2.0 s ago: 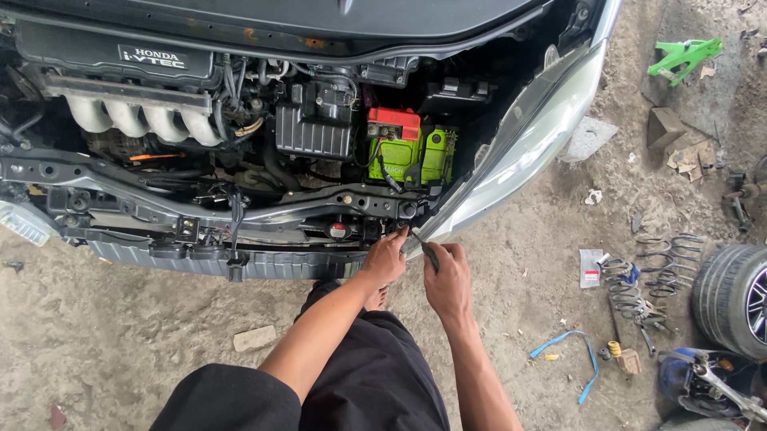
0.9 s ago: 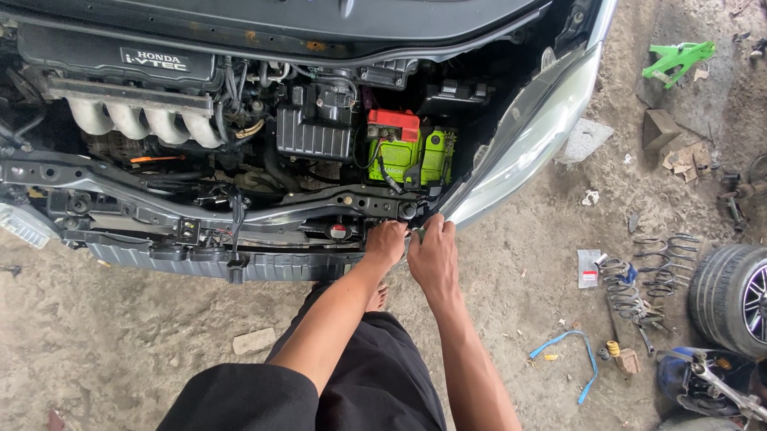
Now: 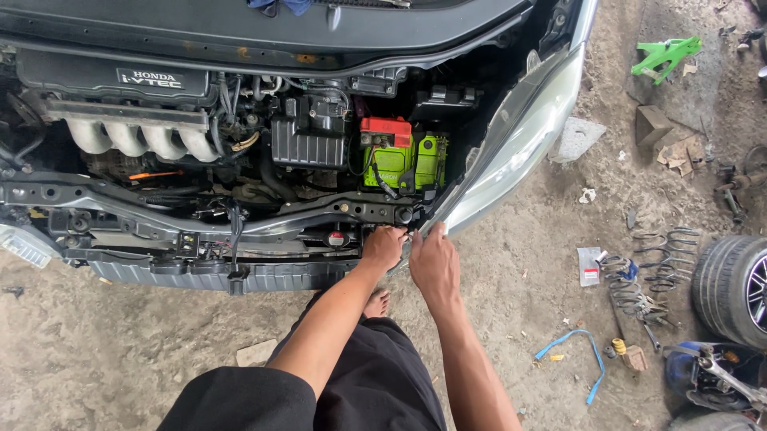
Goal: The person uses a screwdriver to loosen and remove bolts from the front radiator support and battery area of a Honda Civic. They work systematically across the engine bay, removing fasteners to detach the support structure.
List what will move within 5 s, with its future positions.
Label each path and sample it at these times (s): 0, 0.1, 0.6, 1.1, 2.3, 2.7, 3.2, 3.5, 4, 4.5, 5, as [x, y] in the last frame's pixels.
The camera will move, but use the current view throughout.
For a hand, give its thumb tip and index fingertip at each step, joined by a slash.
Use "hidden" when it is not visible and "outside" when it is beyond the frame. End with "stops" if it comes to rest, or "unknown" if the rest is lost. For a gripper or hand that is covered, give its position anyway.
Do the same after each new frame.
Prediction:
green-handled screwdriver: [417, 237] [417, 237] [415, 238] [414, 244] [412, 243] [408, 243] [413, 253] [399, 286] [380, 283] [380, 268] [376, 267]
left hand: [403, 237]/[408, 234] [401, 236]/[406, 233] [401, 237]/[406, 234] [397, 238]/[405, 236] [400, 241]/[405, 234] [399, 239]/[405, 232] [400, 244]/[405, 232] [401, 258]/[405, 248] [385, 247]/[383, 240] [385, 237]/[384, 232] [382, 234]/[380, 232]
right hand: [415, 235]/[427, 237] [416, 242]/[430, 231] [412, 231]/[434, 239] [398, 239]/[426, 241] [404, 229]/[424, 251] [399, 229]/[422, 257] [415, 250]/[426, 279] [394, 308]/[397, 315] [378, 308]/[374, 311] [377, 289]/[372, 290] [375, 290]/[369, 292]

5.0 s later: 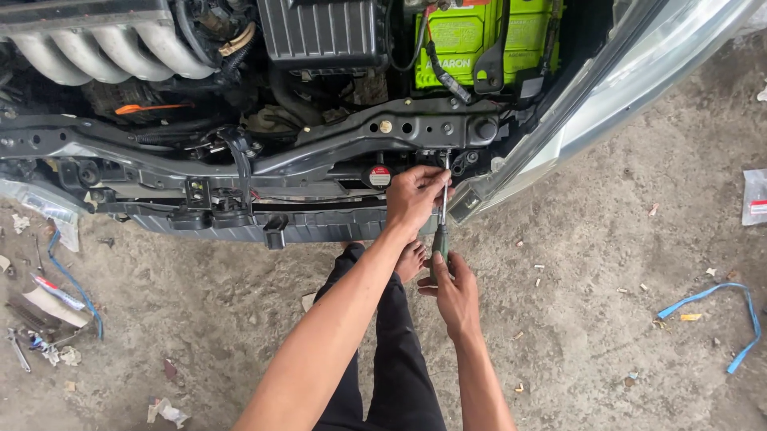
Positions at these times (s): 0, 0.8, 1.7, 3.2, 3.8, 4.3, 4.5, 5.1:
green-handled screwdriver: [441, 223] [442, 223] [459, 222] [446, 226] [431, 224] [426, 225] [429, 225] [432, 224]
left hand: [448, 173]/[445, 171] [453, 172]/[441, 171] [455, 178]/[447, 176] [454, 177]/[448, 174] [436, 178]/[434, 177] stops
right hand: [440, 256]/[432, 257] [438, 257]/[441, 257] [485, 253]/[454, 253] [448, 258]/[445, 264] [437, 254]/[427, 261] [436, 255]/[419, 251] [431, 259]/[435, 262] [431, 257]/[441, 256]

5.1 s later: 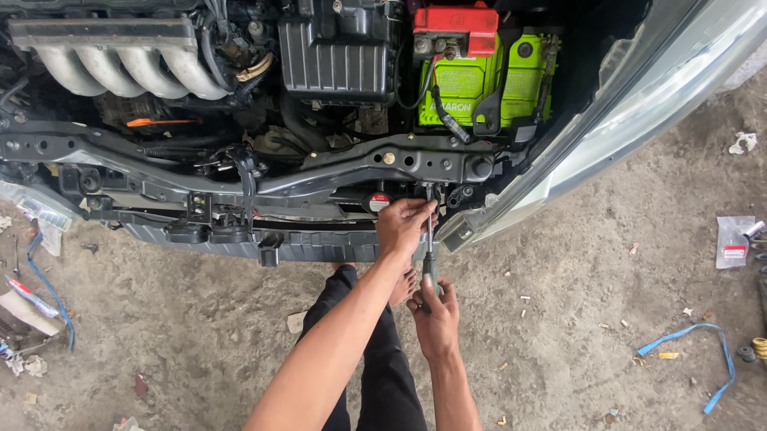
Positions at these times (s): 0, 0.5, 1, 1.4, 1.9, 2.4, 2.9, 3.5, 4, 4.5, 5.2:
green-handled screwdriver: [429, 250] [429, 252] [419, 253] [421, 252] [420, 252] [420, 251] [419, 251] [421, 252] [418, 252] [419, 255] [384, 302]
left hand: [433, 206]/[429, 203] [434, 207]/[428, 205] [428, 205]/[422, 206] [430, 204]/[424, 204] [428, 210]/[424, 202] [427, 208]/[421, 200] [428, 207]/[422, 199] [427, 205]/[421, 196] [427, 204]/[420, 197] [429, 203]/[422, 198] [368, 248]/[356, 234]
right hand: [426, 281]/[435, 282] [437, 280]/[427, 285] [429, 282]/[417, 293] [428, 281]/[419, 289] [429, 288]/[408, 285] [435, 281]/[417, 284] [415, 284]/[424, 286] [427, 280]/[421, 281] [408, 285]/[421, 285] [427, 286]/[402, 287] [399, 322]/[391, 337]

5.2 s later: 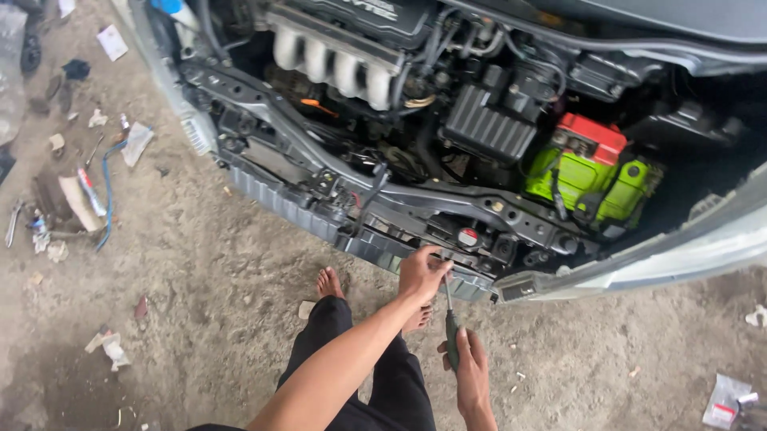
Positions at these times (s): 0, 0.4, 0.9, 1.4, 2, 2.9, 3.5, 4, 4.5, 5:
green-handled screwdriver: [451, 310] [371, 256] [322, 201] [312, 190] [328, 201] [319, 183] [320, 178] [319, 179] [313, 177] [322, 181]
left hand: [451, 263]/[442, 249] [344, 231]/[348, 219] [320, 213]/[319, 177] [307, 201]/[315, 172] [335, 196]/[339, 194] [327, 181]/[331, 183] [332, 185]/[338, 180] [328, 186]/[335, 185] [320, 181]/[330, 185] [333, 183]/[344, 182]
right hand: [462, 329]/[448, 340] [370, 277]/[377, 266] [301, 210]/[315, 200] [291, 198]/[307, 191] [286, 190]/[312, 189] [287, 171]/[300, 164] [278, 156]/[295, 158] [284, 158]/[301, 154] [280, 154]/[301, 153] [283, 162]/[302, 163]

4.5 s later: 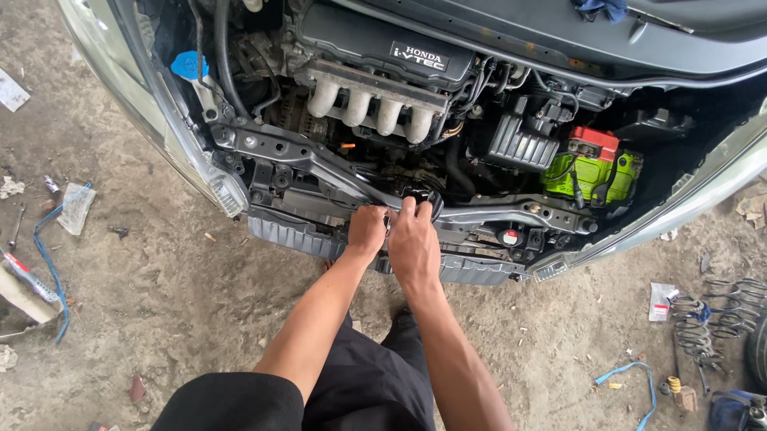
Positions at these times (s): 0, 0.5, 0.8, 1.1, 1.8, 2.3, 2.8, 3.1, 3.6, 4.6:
green-handled screwdriver: [394, 220] [394, 220] [394, 219] [396, 221] [397, 224] [398, 224] [333, 201] [248, 177] [221, 174] [214, 162]
left hand: [380, 218]/[388, 219] [381, 215]/[389, 211] [382, 215]/[388, 207] [383, 216]/[390, 211] [379, 220]/[385, 209] [381, 219]/[385, 209] [332, 207]/[334, 199] [242, 175]/[237, 165] [228, 173]/[227, 157] [224, 162]/[221, 152]
right hand: [393, 214]/[407, 207] [391, 219]/[407, 215] [390, 211]/[406, 213] [398, 214]/[411, 213] [393, 228]/[407, 227] [389, 223]/[406, 221] [309, 201]/[324, 187] [218, 180]/[231, 160] [180, 168]/[193, 150] [185, 163]/[199, 147]

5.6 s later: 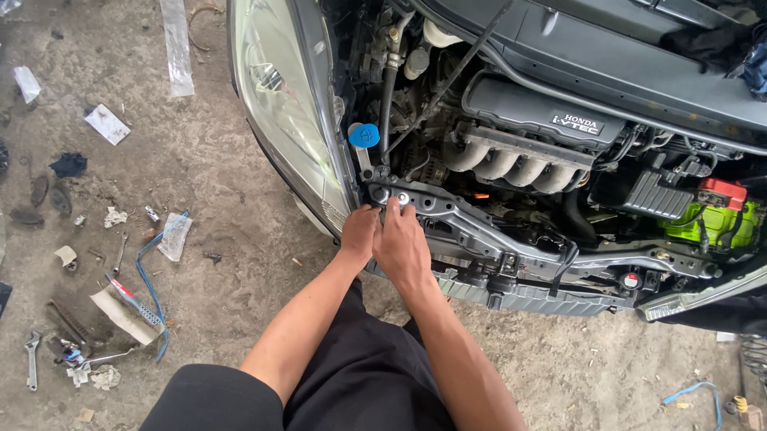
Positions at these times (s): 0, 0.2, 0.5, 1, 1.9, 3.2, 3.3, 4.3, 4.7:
green-handled screwdriver: [382, 215] [385, 216] [386, 219] [382, 224] [389, 227] [430, 233] [429, 231] [421, 193] [425, 197]
left hand: [382, 215]/[378, 214] [380, 221]/[380, 216] [382, 218]/[383, 212] [377, 221]/[368, 211] [376, 225]/[382, 214] [408, 228]/[408, 200] [408, 228]/[407, 200] [411, 205]/[411, 197] [409, 205]/[412, 197]
right hand: [376, 224]/[392, 205] [368, 214]/[398, 215] [377, 218]/[399, 214] [362, 231]/[394, 214] [385, 236]/[397, 226] [427, 241]/[431, 226] [425, 240]/[429, 225] [410, 187]/[427, 195] [412, 202]/[429, 190]

